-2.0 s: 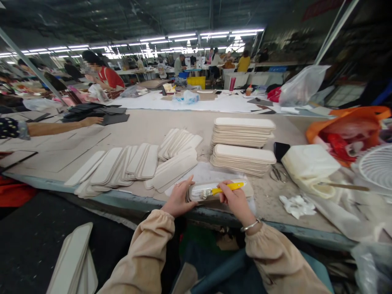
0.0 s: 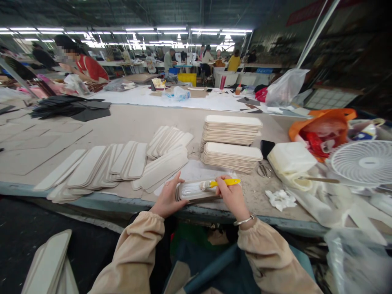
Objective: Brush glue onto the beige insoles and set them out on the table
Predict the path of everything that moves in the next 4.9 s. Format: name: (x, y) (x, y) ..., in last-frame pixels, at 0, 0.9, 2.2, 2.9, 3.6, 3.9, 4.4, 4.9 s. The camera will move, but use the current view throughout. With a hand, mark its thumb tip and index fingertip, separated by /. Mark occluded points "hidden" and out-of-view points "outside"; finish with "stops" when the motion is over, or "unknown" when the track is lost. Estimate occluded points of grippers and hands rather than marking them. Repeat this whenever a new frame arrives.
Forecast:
yellow glue brush: (219, 183) (248, 183) (261, 180) (248, 183) (246, 184) (268, 182) (270, 179) (279, 180)
left hand: (186, 200)/(180, 171) (186, 200)/(181, 172) (186, 198)/(182, 172) (185, 198)/(182, 172) (185, 198)/(182, 173) (186, 200)/(182, 175) (155, 179)/(148, 174) (150, 178)/(149, 178)
right hand: (217, 178)/(217, 186) (245, 177)/(242, 181) (259, 174)/(256, 181) (248, 178)/(246, 185) (243, 179)/(242, 186) (264, 175)/(261, 183) (270, 173)/(265, 177) (277, 176)/(271, 177)

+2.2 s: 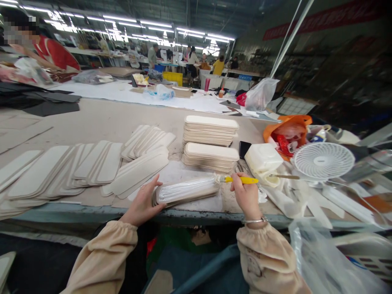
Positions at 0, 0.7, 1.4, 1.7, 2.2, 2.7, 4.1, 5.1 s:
yellow glue brush: (236, 180) (225, 183) (222, 185) (242, 181) (244, 178) (251, 179) (219, 178) (226, 179)
off-white insole pad: (140, 171) (140, 171) (140, 171) (140, 171) (143, 167) (140, 163) (187, 188) (186, 189)
left hand: (163, 201)/(159, 175) (163, 202)/(159, 175) (162, 202)/(160, 175) (163, 204)/(159, 177) (130, 183)/(122, 178) (121, 182)/(121, 182) (153, 185)/(158, 183) (161, 189)/(161, 186)
right hand: (234, 174)/(232, 181) (225, 178)/(223, 185) (220, 179)/(219, 186) (238, 175)/(236, 182) (243, 172)/(240, 176) (249, 176)/(244, 176) (206, 183)/(217, 179) (215, 184)/(222, 180)

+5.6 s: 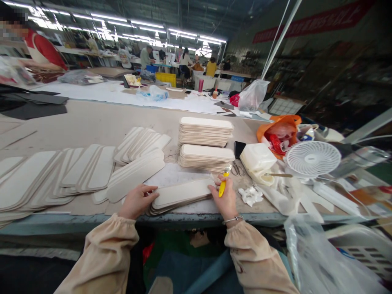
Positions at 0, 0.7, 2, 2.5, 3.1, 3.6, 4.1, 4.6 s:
yellow glue brush: (224, 181) (222, 181) (242, 177) (241, 178) (244, 176) (248, 175) (235, 179) (231, 178)
off-white insole pad: (183, 192) (183, 191) (201, 183) (201, 183) (200, 185) (201, 195) (206, 223) (203, 217)
beige insole base: (183, 197) (183, 195) (201, 186) (200, 186) (202, 187) (203, 196) (207, 225) (204, 219)
left hand: (159, 192)/(157, 190) (158, 192)/(157, 190) (168, 185)/(176, 184) (171, 189)/(175, 185) (179, 195)/(178, 185) (178, 209)/(185, 197) (203, 224)/(207, 228) (202, 222)/(203, 225)
right hand: (212, 186)/(220, 180) (210, 184)/(219, 181) (227, 178)/(241, 176) (227, 177)/(240, 176) (231, 175)/(244, 176) (232, 176)/(246, 174) (220, 184)/(232, 179) (217, 185)/(229, 180)

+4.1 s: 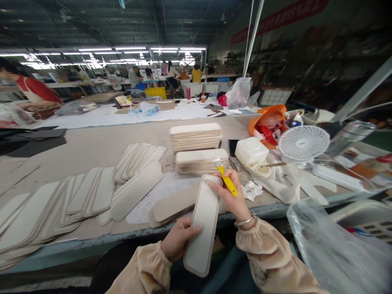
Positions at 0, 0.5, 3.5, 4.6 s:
yellow glue brush: (226, 177) (223, 177) (216, 183) (209, 182)
off-white insole pad: (203, 225) (197, 219) outside outside
beige insole base: (204, 226) (198, 220) outside outside
left hand: (203, 227)/(209, 231) (202, 225)/(205, 228) outside (165, 220)/(165, 211)
right hand: (213, 184)/(224, 178) (210, 186)/(222, 179) (213, 185)/(214, 183) (214, 175)/(207, 180)

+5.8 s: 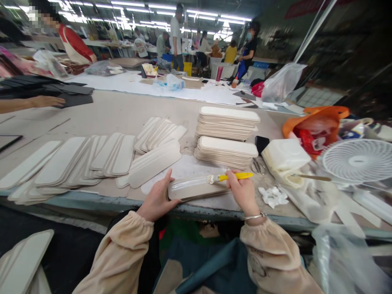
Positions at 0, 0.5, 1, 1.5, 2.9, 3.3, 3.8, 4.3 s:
yellow glue brush: (230, 177) (229, 179) (201, 187) (242, 179) (212, 185) (251, 177) (225, 187) (255, 179)
left hand: (178, 198)/(171, 168) (178, 200)/(172, 168) (179, 201)/(171, 168) (178, 199)/(172, 169) (179, 202)/(172, 169) (177, 199)/(171, 169) (179, 200)/(172, 171) (151, 174)/(146, 169)
right hand: (229, 171)/(228, 182) (229, 173)/(225, 178) (199, 181)/(201, 193) (240, 174)/(238, 182) (208, 180)/(209, 190) (249, 172)/(246, 174) (226, 184)/(221, 187) (256, 175)/(249, 176)

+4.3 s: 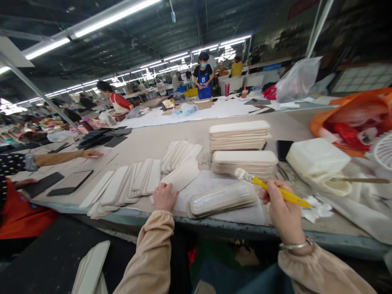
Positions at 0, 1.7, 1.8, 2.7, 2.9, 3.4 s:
yellow glue brush: (269, 187) (265, 183) (261, 184) (254, 184) (255, 184) (225, 203)
off-white insole pad: (179, 177) (224, 195) (221, 194) (220, 195) stops
left hand: (175, 190)/(171, 186) (205, 193)/(206, 188) (196, 187)/(199, 188) (194, 199)/(194, 195) stops
right hand: (269, 183)/(264, 184) (247, 189)/(263, 184) (245, 188)/(259, 184) (241, 189)/(252, 184) (243, 189)/(250, 184) (220, 211)/(221, 210)

